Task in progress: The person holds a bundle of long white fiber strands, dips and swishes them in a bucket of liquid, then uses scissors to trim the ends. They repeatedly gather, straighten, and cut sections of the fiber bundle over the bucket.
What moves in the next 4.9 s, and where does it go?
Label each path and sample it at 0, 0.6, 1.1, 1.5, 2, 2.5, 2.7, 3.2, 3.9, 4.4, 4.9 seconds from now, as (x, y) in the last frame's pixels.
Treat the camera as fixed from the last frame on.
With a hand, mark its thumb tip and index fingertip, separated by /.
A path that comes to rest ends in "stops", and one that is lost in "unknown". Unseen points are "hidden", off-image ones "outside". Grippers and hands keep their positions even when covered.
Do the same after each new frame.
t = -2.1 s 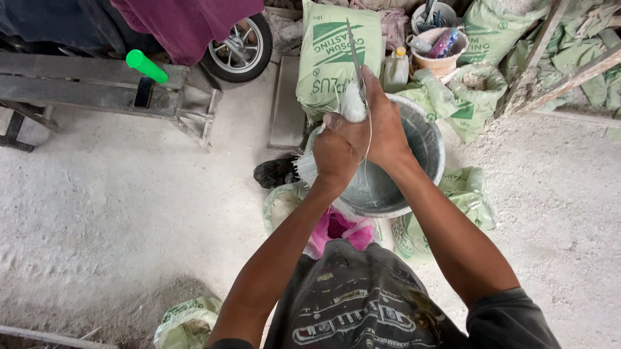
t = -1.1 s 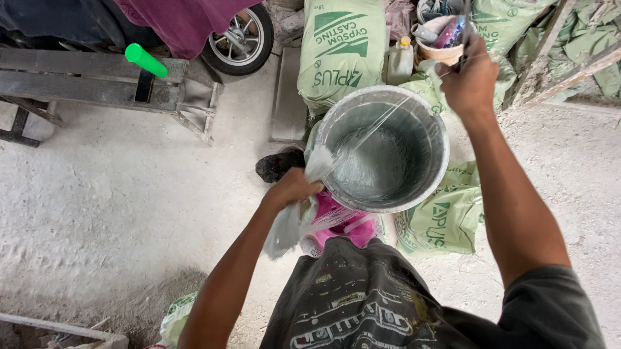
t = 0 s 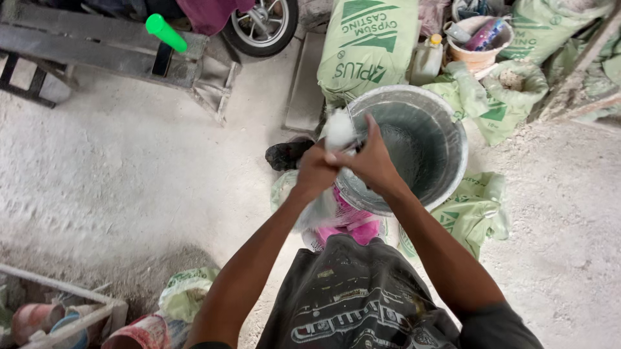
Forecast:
bundle of white fiber strands: (325, 170) (357, 146) (357, 138) (360, 135) (364, 137) (367, 133) (372, 137) (388, 145) (377, 165) (343, 183) (355, 172)
black-handled knife: (351, 121) (413, 43) (442, 62) (454, 55) (462, 65) (462, 65) (458, 83) (471, 93) (412, 164) (417, 255) (423, 258)
left hand: (343, 153)/(341, 147) (361, 170)/(377, 151) (341, 196)/(350, 156) (326, 188)/(333, 151) (330, 187)/(362, 188) (347, 189)/(351, 187) (352, 193)/(354, 194) (370, 197)/(371, 191) (349, 193)/(344, 189) (328, 203)/(320, 197) (339, 183)/(334, 171)
right hand: (332, 158)/(369, 115) (389, 67)/(401, 53) (416, 66)/(426, 63) (426, 61)/(432, 61) (433, 64)/(452, 59) (438, 60)/(456, 53) (436, 75)/(431, 80) (448, 90)/(459, 89) (415, 138)/(413, 151) (409, 243)/(419, 251) (417, 250)/(424, 256)

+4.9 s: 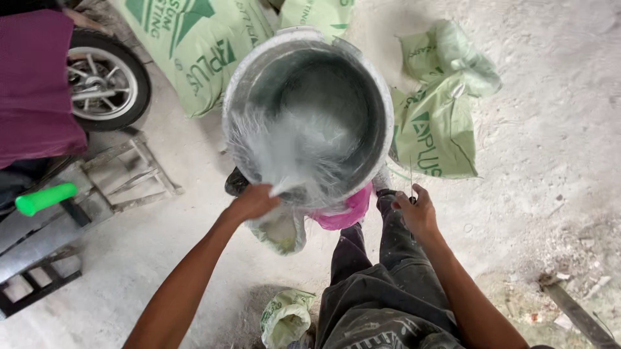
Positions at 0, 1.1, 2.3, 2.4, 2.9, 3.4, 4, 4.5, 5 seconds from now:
bundle of white fiber strands: (283, 160) (105, 144) (143, 308) (136, 315) (194, 311) (207, 284) (214, 302) (211, 283) (245, 269)
black-handled knife: (411, 190) (329, 222) (86, 324) (87, 324) outside (149, 324) (172, 332) (156, 328) (181, 279)
left hand: (276, 188)/(265, 177) (40, 190)/(53, 197) outside/(82, 331) outside/(44, 313) outside/(174, 290) outside/(189, 322) outside/(205, 328) (117, 307)/(186, 274) (207, 288)/(252, 250)
right hand: (397, 191)/(414, 183) (329, 210)/(307, 206) (133, 309)/(86, 334) (123, 315)/(83, 331) outside/(120, 344) (155, 328)/(161, 303) (190, 324)/(153, 337) (170, 322)/(150, 321) (196, 263)/(205, 303)

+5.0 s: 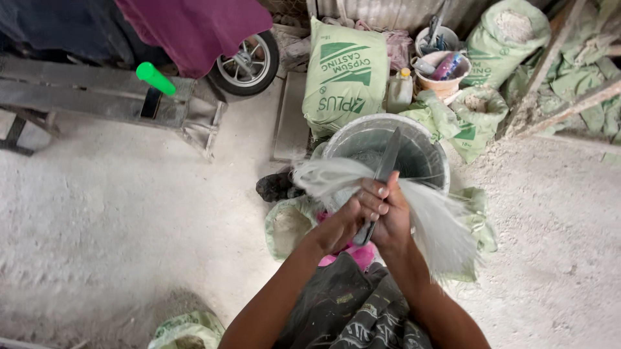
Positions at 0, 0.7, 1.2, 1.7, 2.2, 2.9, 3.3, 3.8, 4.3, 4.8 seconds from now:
bundle of white fiber strands: (403, 199) (303, 166) (320, 156) (324, 168) (331, 184) (329, 192) (327, 196) (329, 195) (292, 200) (290, 208)
black-handled knife: (383, 174) (346, 182) (332, 146) (361, 119) (385, 123) (380, 160) (379, 169) (398, 163) (381, 175) (365, 190)
left hand: (351, 200)/(372, 206) (317, 151)/(328, 155) (342, 165)/(345, 175) (345, 173)/(341, 180) (342, 192)/(345, 203) (347, 203)/(343, 220) (344, 206)/(339, 222) (344, 207)/(344, 223) (312, 194)/(305, 191) (320, 199)/(316, 196)
right hand: (400, 172)/(387, 194) (351, 203)/(356, 181) (337, 159)/(345, 135) (353, 145)/(364, 99) (386, 126)/(400, 90) (384, 157)/(395, 161) (397, 182)/(401, 169) (406, 171)/(419, 165) (394, 184)/(407, 179) (371, 198)/(377, 203)

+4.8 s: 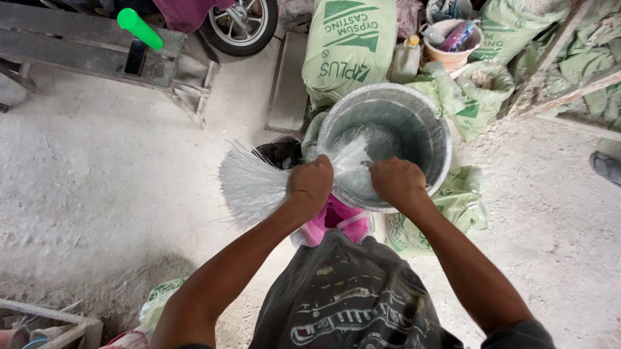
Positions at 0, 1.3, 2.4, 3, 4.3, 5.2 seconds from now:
bundle of white fiber strands: (291, 179) (276, 181) (287, 175) (330, 147) (405, 128) (394, 177)
black-handled knife: (371, 165) (373, 158) (401, 176) (435, 149) (440, 136) (526, 103)
left hand: (322, 172)/(318, 168) (287, 175)/(285, 172) (300, 188)/(294, 198) (337, 167)/(328, 182) (417, 163)/(403, 122) (468, 150)/(478, 132)
right hand: (376, 173)/(381, 179) (377, 168)/(380, 174) (388, 184)/(395, 165) (400, 158)/(419, 130) (441, 145)/(446, 153) (522, 85)/(520, 92)

